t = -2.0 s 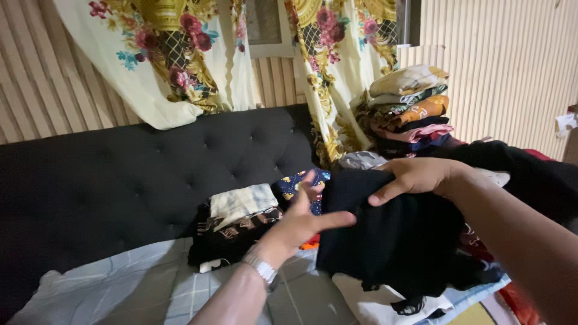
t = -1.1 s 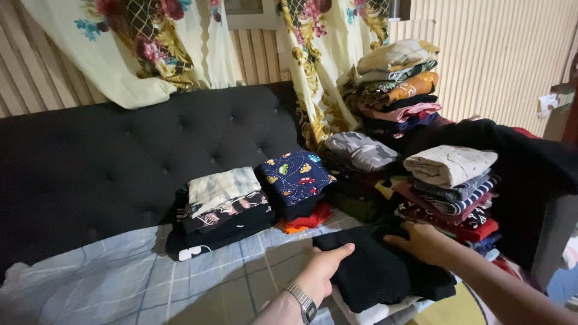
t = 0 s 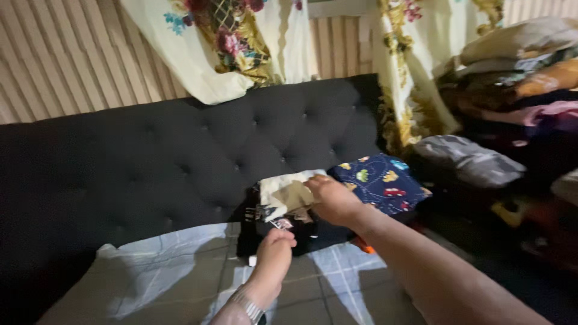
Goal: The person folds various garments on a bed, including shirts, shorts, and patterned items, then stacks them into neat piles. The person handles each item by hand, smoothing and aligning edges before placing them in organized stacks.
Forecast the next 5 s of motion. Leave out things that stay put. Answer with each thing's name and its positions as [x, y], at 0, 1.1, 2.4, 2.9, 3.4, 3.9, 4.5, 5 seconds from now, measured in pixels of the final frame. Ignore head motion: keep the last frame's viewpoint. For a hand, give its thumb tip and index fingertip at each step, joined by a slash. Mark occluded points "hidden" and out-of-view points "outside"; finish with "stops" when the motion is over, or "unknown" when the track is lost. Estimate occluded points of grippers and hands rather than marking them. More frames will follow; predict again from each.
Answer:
cream tie-dye folded garment: [291, 191] [426, 235] [522, 303] stops
black Marvel print garment: [289, 223] [289, 223] [289, 223] [286, 196] [256, 227] [327, 309] outside [303, 312]
black folded garment with white trim: [300, 234] [300, 234] [300, 234] [300, 234] [300, 234] [300, 234] [300, 234] [286, 220]
left hand: [286, 243]/[293, 237] [387, 227]/[397, 218] [386, 255]/[368, 254] [282, 253]/[281, 255] [194, 194]/[262, 187] [260, 281]/[277, 283] outside/[299, 319] [267, 259]/[262, 261]
right hand: [313, 207]/[306, 182] [447, 192]/[430, 207] [393, 234]/[397, 209] [292, 211]/[291, 209] [280, 204]/[275, 206] [355, 268]/[350, 269] outside [302, 242]/[286, 212]

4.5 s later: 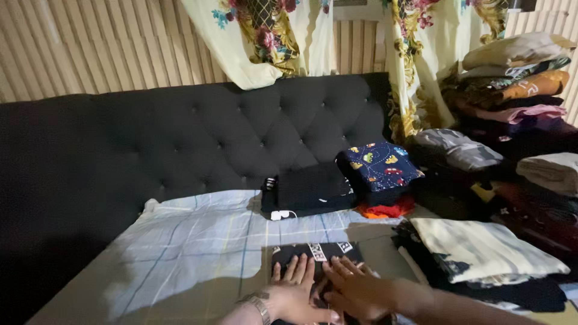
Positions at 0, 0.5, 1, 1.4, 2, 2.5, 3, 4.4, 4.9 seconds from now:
black Marvel print garment: [318, 275] [310, 265] stops
black folded garment with white trim: [312, 186] [298, 188] [296, 183] [306, 150] [441, 196] [496, 269] [481, 279] hidden [463, 247]
black shorts with white stripes: [298, 206] [298, 206] [298, 206] [298, 206] [298, 206] [298, 206] [298, 206] [303, 185] [314, 197]
left hand: [336, 319]/[308, 260] [284, 217]/[279, 221] [260, 199]/[276, 211] [254, 173]/[286, 193] [381, 179]/[414, 176] [450, 232]/[398, 192] [461, 255]/[439, 225] [280, 180]/[277, 175] [280, 162]/[278, 156]
right hand: [328, 302]/[322, 287] [309, 211]/[297, 187] [312, 174]/[304, 165] [336, 155]/[329, 146] [464, 174]/[449, 192] [509, 221]/[508, 198] [465, 257]/[446, 238] [315, 170]/[307, 165] [348, 181]/[342, 173]

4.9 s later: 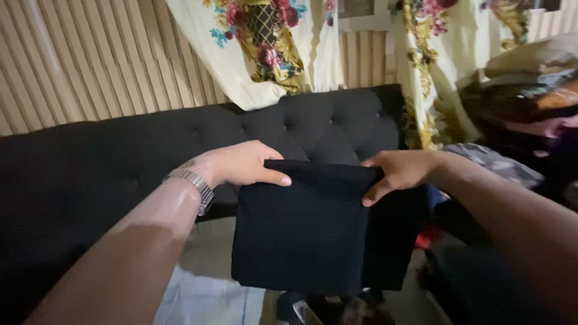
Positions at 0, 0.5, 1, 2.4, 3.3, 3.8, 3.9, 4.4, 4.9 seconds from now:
black folded garment with white trim: [497, 284] [497, 284] [497, 284] [517, 296] [309, 130] [312, 196] [313, 194] [305, 189] [297, 191]
black shorts with white stripes: [325, 226] [331, 315] [321, 321] [324, 277] stops
left hand: [284, 183]/[282, 174] outside outside/[279, 321] [469, 258]/[465, 287] [270, 160]/[276, 111] [293, 185]/[283, 203] [290, 190]/[283, 207] [329, 229]/[313, 175] [331, 222]/[302, 173]
right hand: [366, 205]/[358, 193] outside/[367, 321] outside/[354, 307] [536, 262]/[550, 271] [334, 115]/[327, 125] [327, 183]/[335, 194] [330, 182]/[337, 197] [344, 175]/[341, 195] [346, 177]/[330, 185]

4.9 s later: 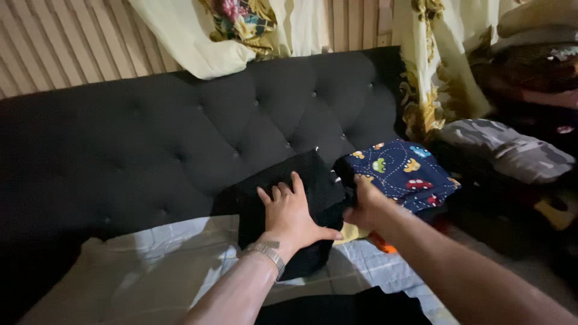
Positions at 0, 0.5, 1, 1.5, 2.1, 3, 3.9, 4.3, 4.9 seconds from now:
black Marvel print garment: hidden hidden hidden hidden hidden hidden [294, 285] [320, 251] [320, 276]
black folded garment with white trim: [287, 199] [261, 188] [197, 136] [186, 213] [175, 234] stops
black shorts with white stripes: [348, 310] [348, 310] [348, 310] [348, 310] [348, 310] outside [318, 257] [309, 227] [297, 290]
yellow folded garment: [350, 233] [350, 233] [350, 233] [350, 233] [352, 227] outside [309, 204] [300, 180] [298, 212]
left hand: [338, 241]/[293, 171] [290, 193]/[260, 174] [216, 127]/[211, 117] [217, 200]/[209, 192] [279, 247]/[281, 229] outside [276, 211]/[274, 209] [267, 194]/[270, 192] [318, 225]/[306, 202]
right hand: [352, 169]/[331, 180] [302, 186]/[288, 208] [252, 159]/[223, 161] [288, 238]/[277, 218] [339, 208]/[324, 201] outside [347, 191]/[354, 197] [354, 183]/[359, 180] [331, 224]/[332, 201]

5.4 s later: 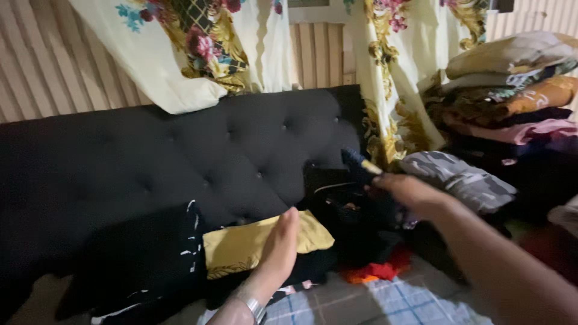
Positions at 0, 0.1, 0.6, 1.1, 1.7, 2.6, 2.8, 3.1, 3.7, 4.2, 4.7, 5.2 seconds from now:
navy car-print garment: [379, 185] [385, 184] [403, 259] outside outside outside outside outside outside hidden hidden hidden
white speckled folded garment: [566, 209] [566, 209] [566, 209] [566, 209] [566, 209] [566, 209] [566, 209] [566, 209] [566, 209] outside outside [399, 272]
left hand: [292, 212]/[292, 210] [286, 201]/[319, 213] [347, 242]/[389, 242] [467, 179]/[554, 155] [423, 284]/[457, 267] outside/[385, 314] outside/[363, 306] outside outside outside outside [322, 265]/[331, 262]
right hand: [376, 181]/[370, 186] [398, 177]/[388, 178] [454, 322]/[406, 280] [436, 268]/[408, 247] [531, 261]/[474, 248] outside outside outside/[576, 291] outside outside outside outside/[453, 308]

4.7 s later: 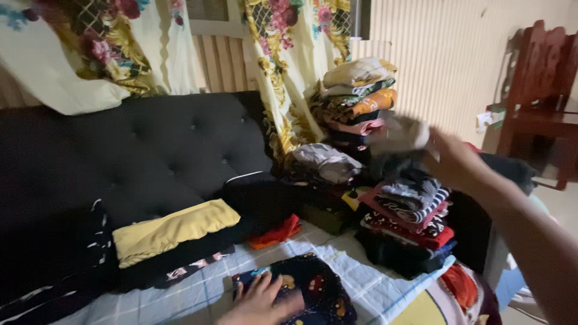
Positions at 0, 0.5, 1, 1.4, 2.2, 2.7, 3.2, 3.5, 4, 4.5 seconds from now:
white speckled folded garment: [399, 135] [263, 251] [283, 308] [273, 266] [255, 298] [279, 303] [279, 303] [279, 303] [279, 303] hidden
navy and white striped garment: [417, 206] [417, 206] [417, 206] [417, 206] [417, 206] [421, 189] [417, 156] [351, 171] [235, 318] [261, 302]
left hand: [288, 299]/[273, 281] [199, 233]/[219, 236] outside/[279, 274] [298, 271]/[285, 242] [297, 291]/[290, 259] [301, 283]/[290, 264] [261, 227]/[266, 233] [274, 219]/[269, 217] [247, 297]/[269, 291] [300, 300]/[287, 257]
right hand: [423, 154]/[417, 134] [300, 269]/[297, 248] outside/[317, 259] [322, 250]/[319, 217] [316, 296]/[302, 263] [395, 231]/[380, 184] [413, 167]/[414, 145] [386, 145]/[372, 138] [318, 268]/[300, 254] [305, 281]/[296, 254]

